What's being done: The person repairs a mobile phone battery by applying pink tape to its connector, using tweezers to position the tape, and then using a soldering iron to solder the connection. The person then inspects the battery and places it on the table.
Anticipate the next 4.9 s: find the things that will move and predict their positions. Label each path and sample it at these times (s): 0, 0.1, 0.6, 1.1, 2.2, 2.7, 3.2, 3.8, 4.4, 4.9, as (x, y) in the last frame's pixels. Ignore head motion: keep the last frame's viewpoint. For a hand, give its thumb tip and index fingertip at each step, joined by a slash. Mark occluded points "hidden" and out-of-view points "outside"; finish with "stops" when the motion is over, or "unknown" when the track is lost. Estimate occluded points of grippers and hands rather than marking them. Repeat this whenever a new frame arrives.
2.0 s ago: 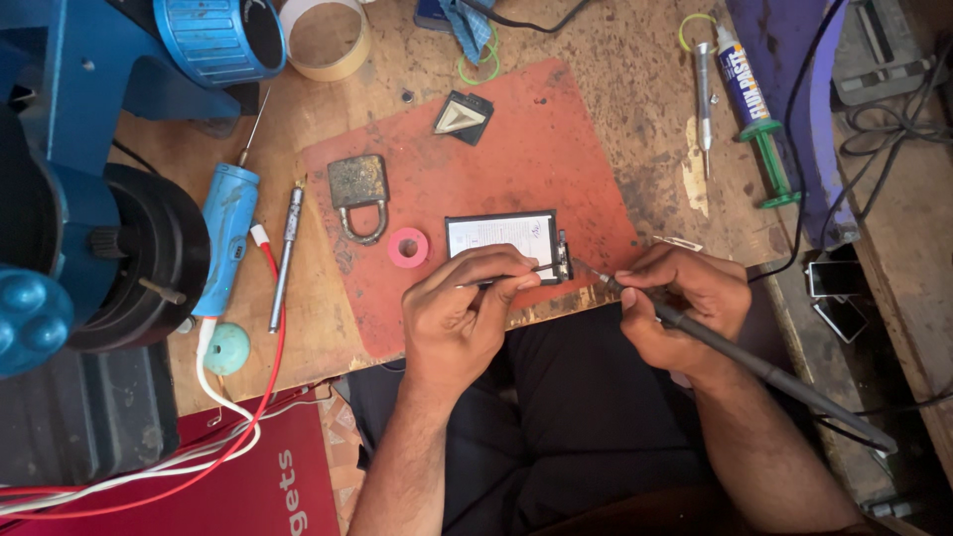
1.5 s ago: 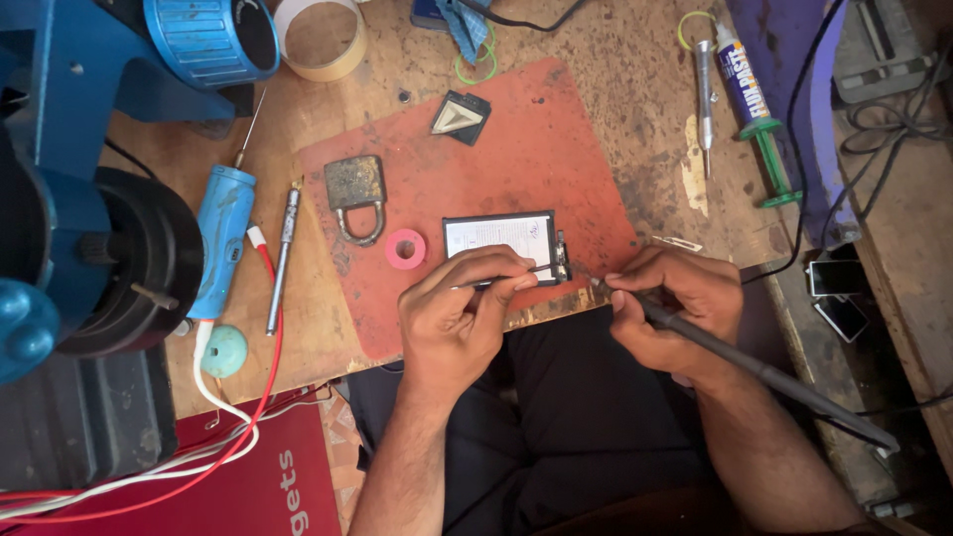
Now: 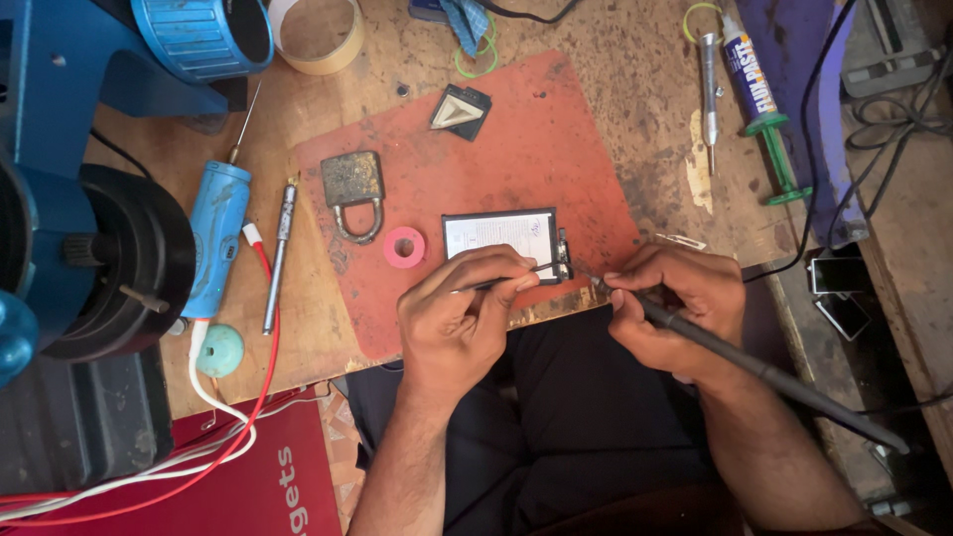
dark metal tweezers: (503, 278) (503, 279) (503, 279) (506, 280) (516, 260) (507, 252) (506, 257) (498, 275) stops
black soldering iron: (733, 354) (735, 353) (743, 351) (748, 344) (730, 318) (730, 313) (720, 318) (737, 340) (731, 337) (728, 341)
left hand: (521, 273)/(523, 269) (522, 273)/(522, 269) (525, 271)/(525, 270) (526, 275)/(524, 272) (523, 261)/(511, 271) (521, 254)/(513, 243) (524, 257)/(515, 247) (515, 270)/(501, 286) (519, 266)/(507, 279) (517, 270)/(516, 268)
right hand: (615, 291)/(623, 283) (615, 291)/(624, 283) (617, 292)/(621, 282) (630, 280)/(634, 277) (631, 267)/(640, 266) (631, 266)/(641, 266) (632, 270)/(638, 270) (621, 281)/(627, 281) (612, 283)/(619, 277) (607, 285)/(615, 277)

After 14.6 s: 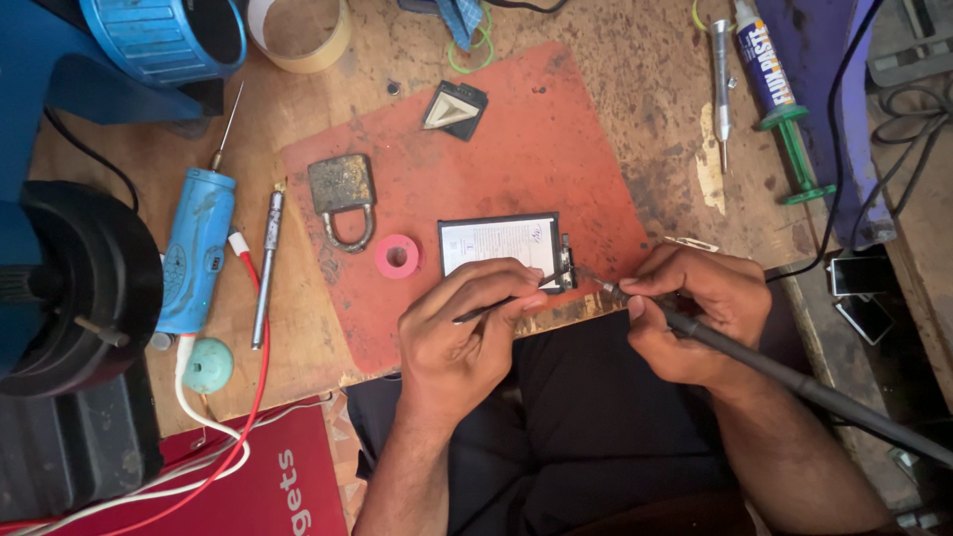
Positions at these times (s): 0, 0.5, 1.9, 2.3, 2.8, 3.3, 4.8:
dark metal tweezers: (509, 298) (510, 297) (512, 294) (511, 294) (512, 296) (514, 294) (441, 136)
left hand: (523, 289)/(530, 283) (523, 288)/(527, 283) (525, 286)/(526, 280) (525, 286)/(529, 279) (529, 286)/(527, 280) (531, 286)/(529, 283) (429, 166)/(449, 101)
right hand: (634, 295)/(637, 287) (634, 295)/(638, 287) (638, 292)/(643, 287) (639, 293)/(643, 285) (638, 292)/(642, 284) (640, 292)/(645, 284) outside

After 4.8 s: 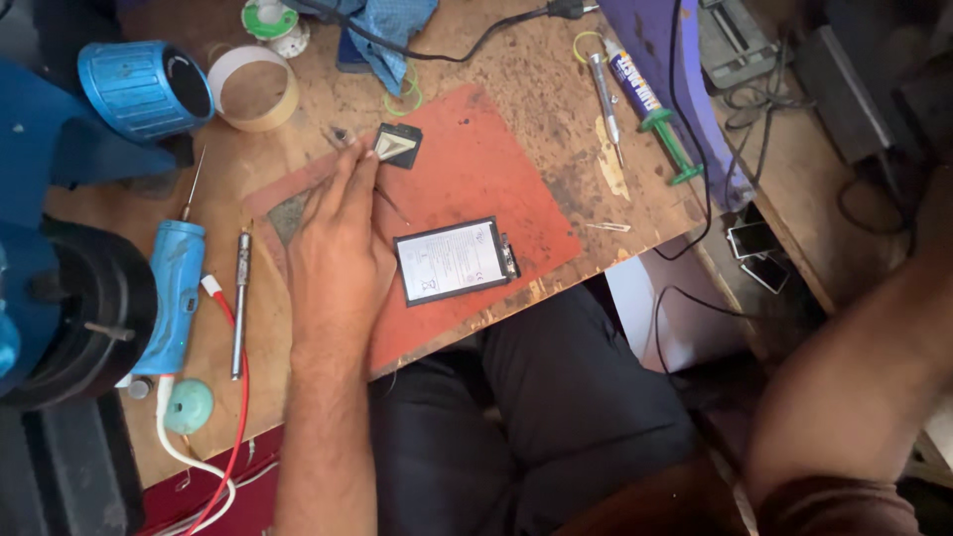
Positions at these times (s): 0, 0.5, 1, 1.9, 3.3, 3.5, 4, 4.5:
phone battery with white label: (454, 261) (454, 261) (463, 249) (517, 397) (516, 458) (516, 455) (437, 319) (447, 297)
left hand: (363, 206)/(371, 153) (408, 224)/(401, 203) (482, 280)/(450, 204) (497, 407)/(495, 381) (522, 469)/(508, 447) (520, 460)/(503, 438) (436, 303)/(411, 285) (473, 309)/(424, 258)

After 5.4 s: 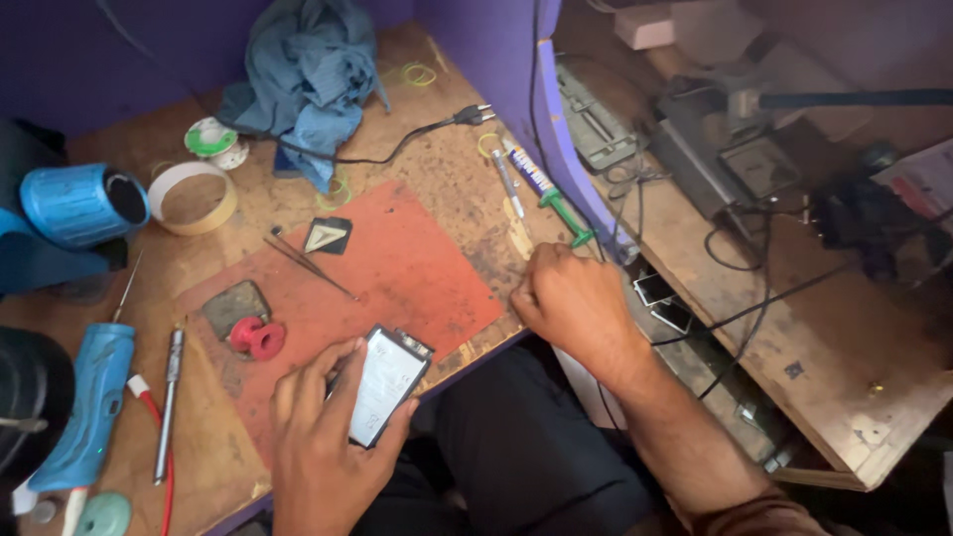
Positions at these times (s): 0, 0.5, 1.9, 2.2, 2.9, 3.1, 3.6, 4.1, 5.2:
small thin metal wire piece: (495, 289) (485, 295) (456, 304) (451, 369) stops
left hand: (406, 404)/(360, 345) (411, 412)/(377, 362) (406, 421)/(390, 378) (404, 417)/(393, 376) stops
right hand: (524, 284)/(544, 276) (499, 302)/(506, 291) (472, 313)/(467, 303) (466, 356)/(457, 351) (452, 361)/(458, 353) stops

